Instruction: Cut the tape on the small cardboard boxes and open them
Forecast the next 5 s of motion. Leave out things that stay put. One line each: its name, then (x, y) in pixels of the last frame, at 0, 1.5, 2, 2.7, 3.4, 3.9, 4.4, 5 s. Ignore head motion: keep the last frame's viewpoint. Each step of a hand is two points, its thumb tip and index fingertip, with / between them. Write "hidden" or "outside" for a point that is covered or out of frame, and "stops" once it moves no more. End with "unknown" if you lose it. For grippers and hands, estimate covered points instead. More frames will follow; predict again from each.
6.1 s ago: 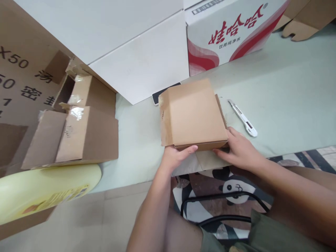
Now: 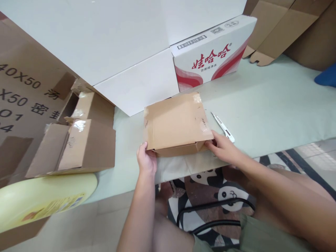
right hand: (207, 142)/(204, 139) (204, 146)/(204, 145) stops

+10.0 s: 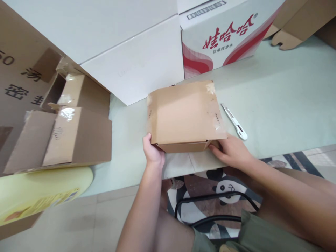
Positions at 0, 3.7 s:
small brown cardboard box: (185, 118) (193, 151)
left hand: (149, 132)/(156, 129) (152, 132)/(162, 141)
right hand: (212, 144)/(210, 141) (246, 114)/(226, 128)

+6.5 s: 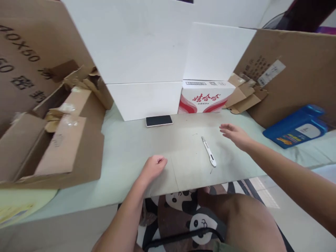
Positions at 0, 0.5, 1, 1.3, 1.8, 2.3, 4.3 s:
small brown cardboard box: (60, 150) (60, 150) (81, 155) (131, 164) (165, 156) (170, 159) (156, 153)
white utility knife: (209, 152) (209, 152) (209, 152) (209, 152) (209, 152) (209, 152) (194, 149)
right hand: (220, 130)/(221, 127) (118, 165)/(108, 161) (88, 166)/(84, 170) (157, 166)/(150, 171) (197, 157)/(190, 150) (197, 156)/(197, 144) (197, 155)/(192, 154)

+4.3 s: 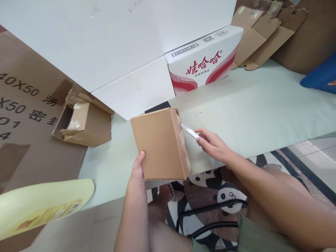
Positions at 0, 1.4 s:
small brown cardboard box: (159, 145) (151, 133)
left hand: (142, 150)/(150, 148) (132, 143)/(142, 140)
right hand: (197, 139)/(193, 139) (204, 135)/(198, 131)

